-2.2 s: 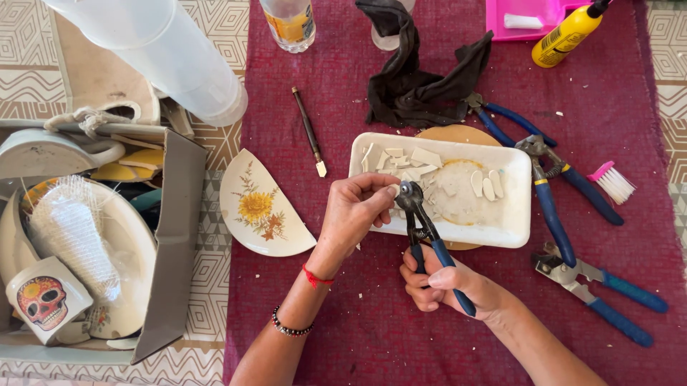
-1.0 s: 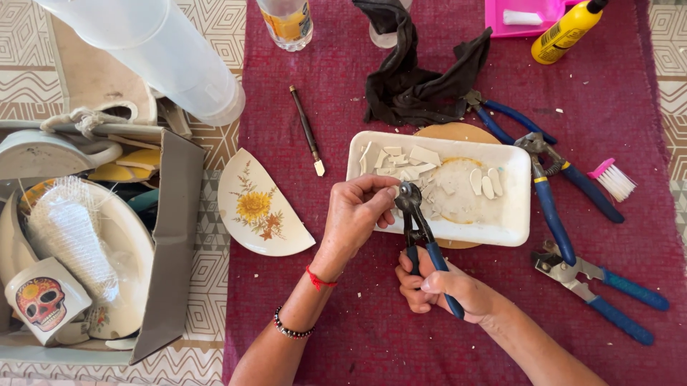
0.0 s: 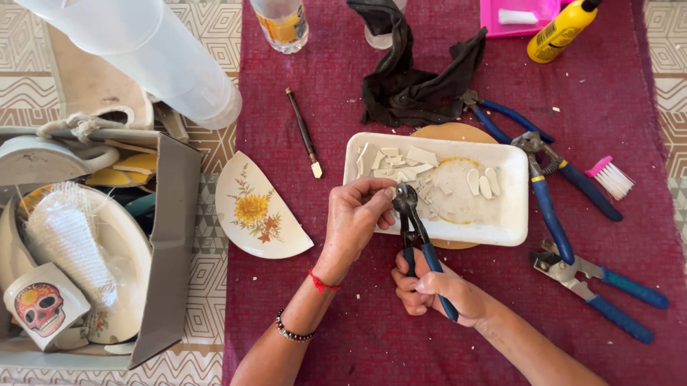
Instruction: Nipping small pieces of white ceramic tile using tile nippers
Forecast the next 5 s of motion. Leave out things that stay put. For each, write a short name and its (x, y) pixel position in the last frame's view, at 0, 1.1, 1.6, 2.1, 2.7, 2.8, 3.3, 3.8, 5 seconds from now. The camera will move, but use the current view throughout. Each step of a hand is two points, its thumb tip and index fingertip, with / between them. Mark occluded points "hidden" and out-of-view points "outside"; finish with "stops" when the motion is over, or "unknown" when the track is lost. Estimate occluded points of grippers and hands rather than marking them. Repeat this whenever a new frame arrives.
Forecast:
right hand: (417, 287)/(406, 274) (417, 295)/(403, 274) (417, 294)/(404, 274) (416, 287)/(407, 274) (421, 286)/(414, 272) (427, 289)/(415, 274) (433, 291)/(416, 275) (429, 289)/(417, 275) (426, 289)/(410, 274)

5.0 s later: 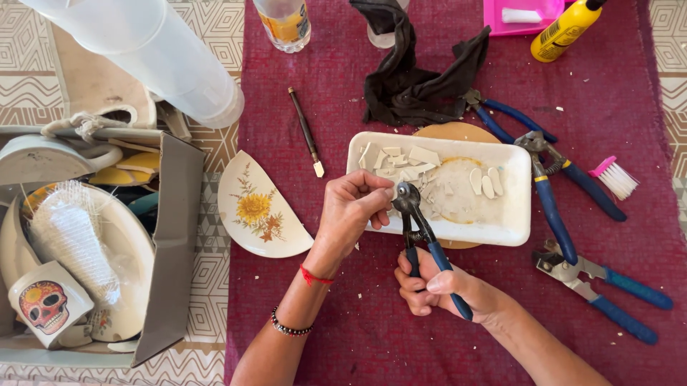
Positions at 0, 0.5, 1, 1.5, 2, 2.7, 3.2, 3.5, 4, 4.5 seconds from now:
small white ceramic tile piece: (389, 194) (388, 194) (390, 190) (384, 187) (381, 187) (377, 188) (373, 191) (373, 190) (382, 183) (378, 181)
left hand: (390, 193)/(391, 191) (390, 192)/(392, 193) (396, 189)/(396, 186) (397, 189)/(394, 181) (390, 184)/(385, 186) (390, 187)/(388, 189) (386, 188)/(386, 191) (385, 187)/(385, 190) (385, 182)/(381, 179) (383, 178)/(386, 176)
right hand: (427, 290)/(411, 274) (424, 290)/(413, 276) (425, 288)/(414, 272) (435, 280)/(419, 263) (432, 283)/(415, 265) (429, 290)/(411, 274) (420, 287)/(416, 273) (416, 282)/(422, 272) (433, 275)/(421, 264) (432, 287)/(414, 272)

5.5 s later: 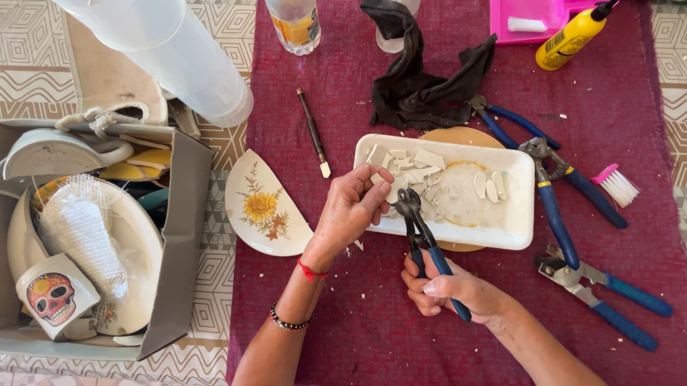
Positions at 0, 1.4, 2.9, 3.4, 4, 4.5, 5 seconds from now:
right hand: (425, 291)/(418, 277) (417, 286)/(425, 280) (429, 288)/(420, 278) (419, 279)/(433, 278) (433, 277)/(420, 269) (432, 289)/(416, 277) (425, 290)/(420, 276)

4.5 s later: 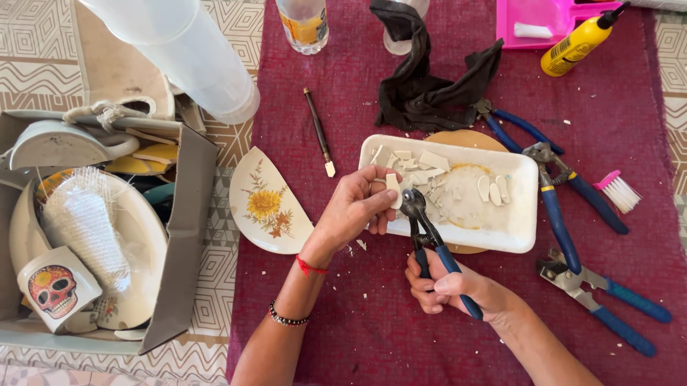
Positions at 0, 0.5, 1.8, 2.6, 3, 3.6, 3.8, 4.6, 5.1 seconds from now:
left hand: (395, 194)/(400, 182) (393, 193)/(399, 182) (396, 192)/(406, 182) (399, 198)/(411, 188) (398, 201)/(410, 190) (393, 200)/(409, 186) (394, 198)/(409, 187) (393, 197)/(407, 183) (399, 200)/(414, 190)
right hand: (435, 290)/(418, 278) (429, 291)/(423, 277) (429, 285)/(427, 277) (429, 284)/(420, 277) (430, 291)/(411, 279) (426, 286)/(424, 278) (435, 292)/(414, 281) (419, 283)/(432, 281) (427, 287)/(417, 278)

